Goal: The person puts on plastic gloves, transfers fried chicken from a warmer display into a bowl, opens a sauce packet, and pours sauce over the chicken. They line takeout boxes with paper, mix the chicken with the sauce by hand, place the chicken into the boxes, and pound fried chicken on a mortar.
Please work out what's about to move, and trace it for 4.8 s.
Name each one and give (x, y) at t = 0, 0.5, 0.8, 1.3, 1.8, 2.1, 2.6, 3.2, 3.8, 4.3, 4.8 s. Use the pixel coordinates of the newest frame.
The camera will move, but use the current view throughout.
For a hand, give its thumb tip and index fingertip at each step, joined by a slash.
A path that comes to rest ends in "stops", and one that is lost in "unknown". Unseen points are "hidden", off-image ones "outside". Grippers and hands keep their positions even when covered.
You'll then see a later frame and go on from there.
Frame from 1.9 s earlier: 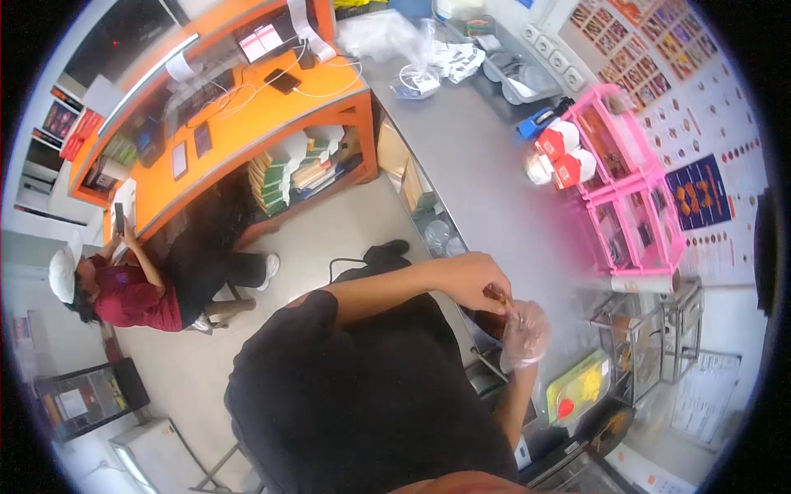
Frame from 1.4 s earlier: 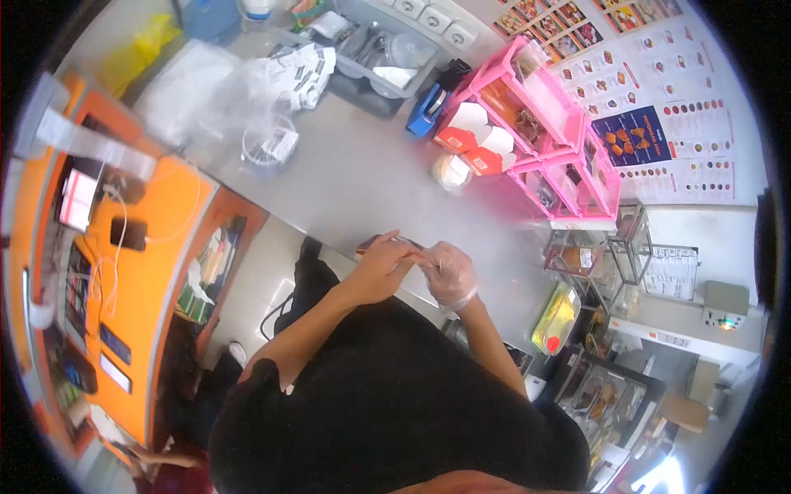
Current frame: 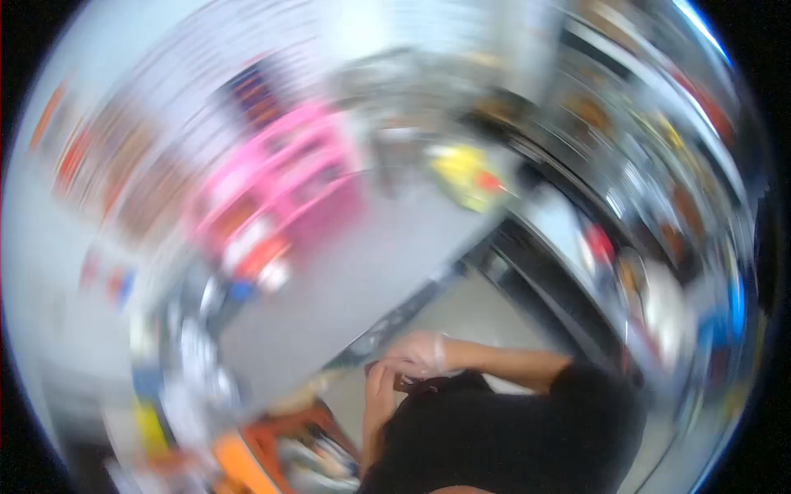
clear packet of dark red sauce: (400, 379) (610, 461) (657, 480) hidden hidden hidden hidden hidden (748, 233) (718, 182) (679, 120)
left hand: (394, 368)/(404, 358) (617, 447)/(612, 453) (659, 477)/(653, 481) unknown
right hand: (394, 366)/(397, 365) (624, 448)/(613, 455) (670, 478)/(661, 483) unknown

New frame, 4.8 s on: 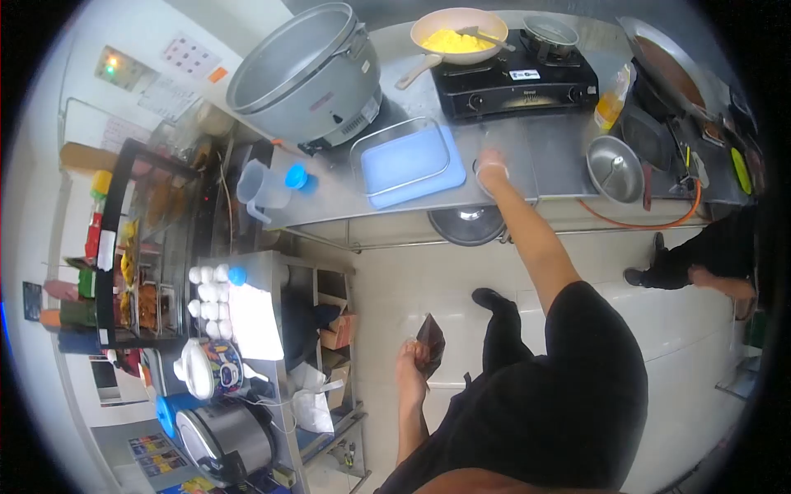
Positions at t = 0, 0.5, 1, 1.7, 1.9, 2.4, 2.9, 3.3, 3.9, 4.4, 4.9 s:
clear packet of dark red sauce: (428, 346) (439, 319) outside outside outside outside outside (205, 492) (186, 460) (165, 429) (147, 384)
black scissors: (480, 164) (467, 299) (441, 422) outside outside outside outside (208, 491) (192, 465) (192, 446) (203, 446)
left hand: (410, 344)/(416, 359) (416, 318)/(427, 333) outside outside outside outside outside (202, 487)/(204, 489) (188, 461)/(188, 462) (165, 428)/(165, 429) (147, 382)/(147, 383)
right hand: (482, 161)/(485, 161) (496, 177)/(501, 170) (454, 423)/(450, 423) outside outside outside outside (207, 493)/(207, 490) (188, 464)/(191, 462) (192, 447)/(194, 450) (202, 444)/(204, 447)

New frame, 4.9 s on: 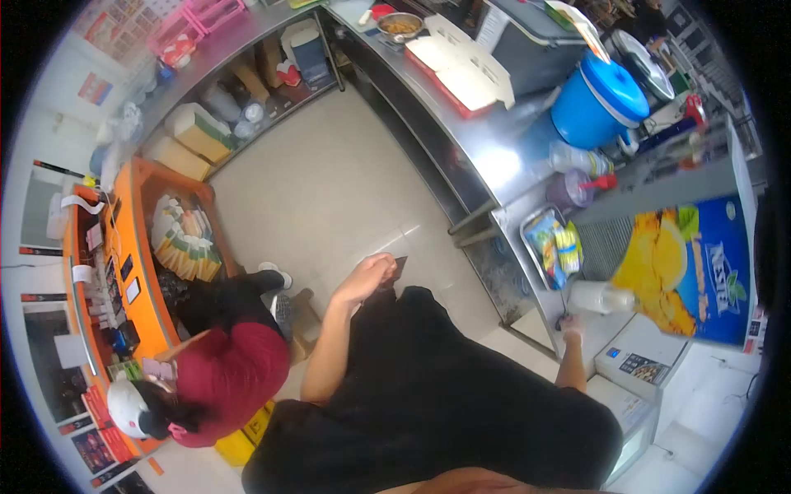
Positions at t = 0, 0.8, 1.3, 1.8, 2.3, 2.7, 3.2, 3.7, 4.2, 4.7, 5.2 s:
clear packet of dark red sauce: (392, 273) (307, 4) outside outside outside outside outside stops
black measuring spoon: hidden (394, 24) (394, 24) (394, 24) (405, 24) (406, 13) stops
left hand: (390, 261)/(391, 271) (304, 0)/(307, 9) outside outside outside outside/(383, 10) outside/(390, 8) (395, 0)/(396, 14) stops
right hand: (560, 318)/(564, 319) (331, 26)/(337, 16) outside outside (406, 25)/(410, 30) (404, 16)/(406, 22) stops

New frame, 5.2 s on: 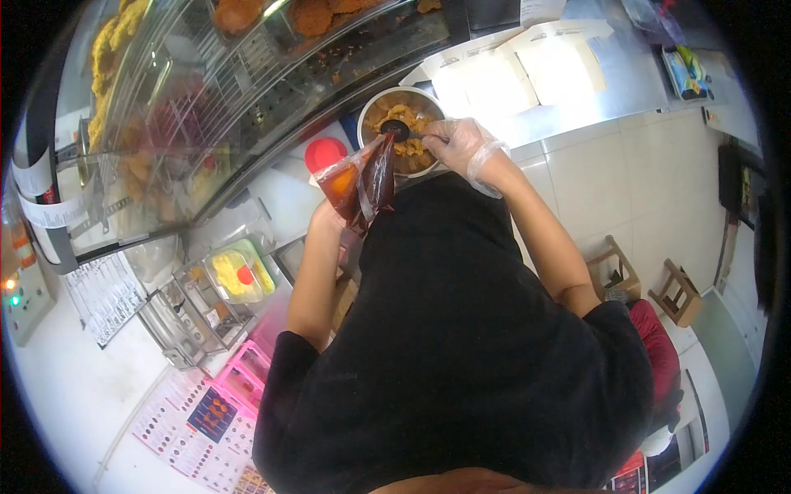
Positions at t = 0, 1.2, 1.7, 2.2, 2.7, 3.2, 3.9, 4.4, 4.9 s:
left hand: (363, 152)/(381, 145) (359, 152)/(378, 148) (357, 152)/(378, 145) (359, 155)/(379, 150) (341, 156)/(376, 150) (348, 163)/(376, 155) (357, 159)/(379, 150) stops
right hand: (427, 140)/(427, 139) (427, 140)/(425, 136) (428, 141)/(426, 137) (427, 143)/(427, 140) (430, 143)/(428, 136) (454, 150)/(434, 131) (450, 148)/(435, 131) (437, 145)/(424, 131) (440, 144)/(428, 131)

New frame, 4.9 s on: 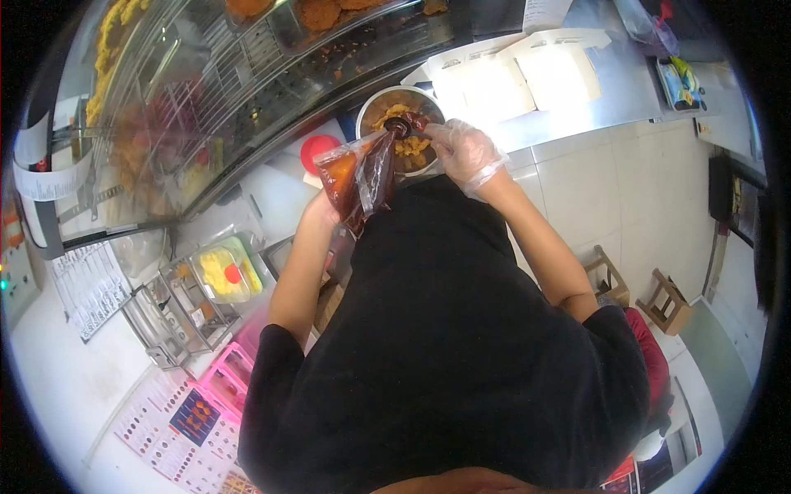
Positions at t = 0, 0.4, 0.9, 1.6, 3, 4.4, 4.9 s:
clear packet of dark red sauce: (358, 178) (358, 179) (368, 184) (381, 189) (386, 196) (612, 29) outside
black measuring spoon: (409, 131) (408, 132) (411, 131) (426, 132) hidden (430, 111) (430, 111)
left hand: (358, 151)/(380, 146) (358, 152)/(381, 146) (352, 151)/(388, 152) (350, 175)/(393, 166) (336, 207)/(383, 167) (654, 19)/(653, 13) outside
right hand: (440, 142)/(428, 128) (439, 143)/(429, 130) (445, 144)/(432, 128) (462, 150)/(442, 132) (381, 157)/(360, 140) (668, 29)/(668, 29) outside

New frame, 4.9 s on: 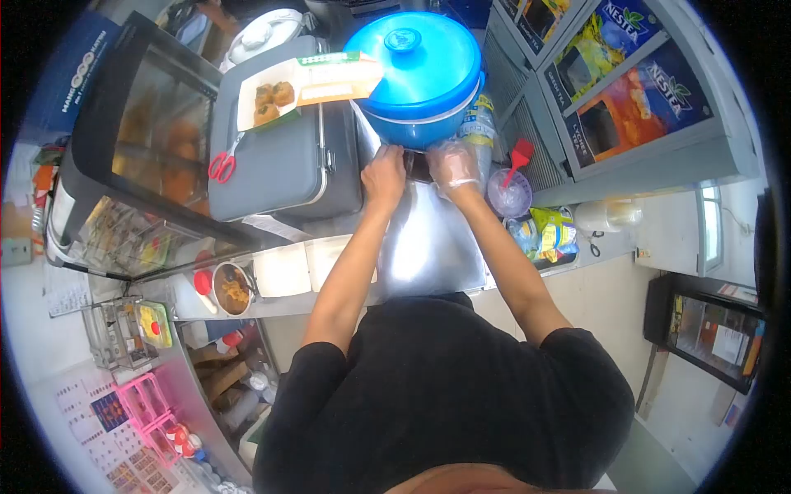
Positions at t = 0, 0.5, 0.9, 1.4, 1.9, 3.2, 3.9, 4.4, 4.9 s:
green and orange takeout box with food: (300, 88) (300, 88) (300, 88) (300, 88) (300, 88) (300, 88) (300, 89) (287, 83) (271, 104)
clear plastic bag: (465, 158) (461, 177) (452, 188) hidden hidden hidden hidden hidden (398, 125)
left hand: (400, 152)/(399, 153) (402, 150)/(396, 144) (412, 166)/(403, 158) (323, 285)/(328, 286) (199, 305)/(190, 285) (144, 213)/(100, 182) (272, 116)/(259, 46) (287, 114)/(247, 57) (284, 116)/(218, 90)
right hand: (433, 157)/(437, 158) (461, 149)/(461, 140) (458, 150)/(457, 150) (373, 166)/(367, 171) (261, 97)/(249, 83) (247, 50)/(240, 51) (256, 54)/(249, 55) outside (288, 11)/outside

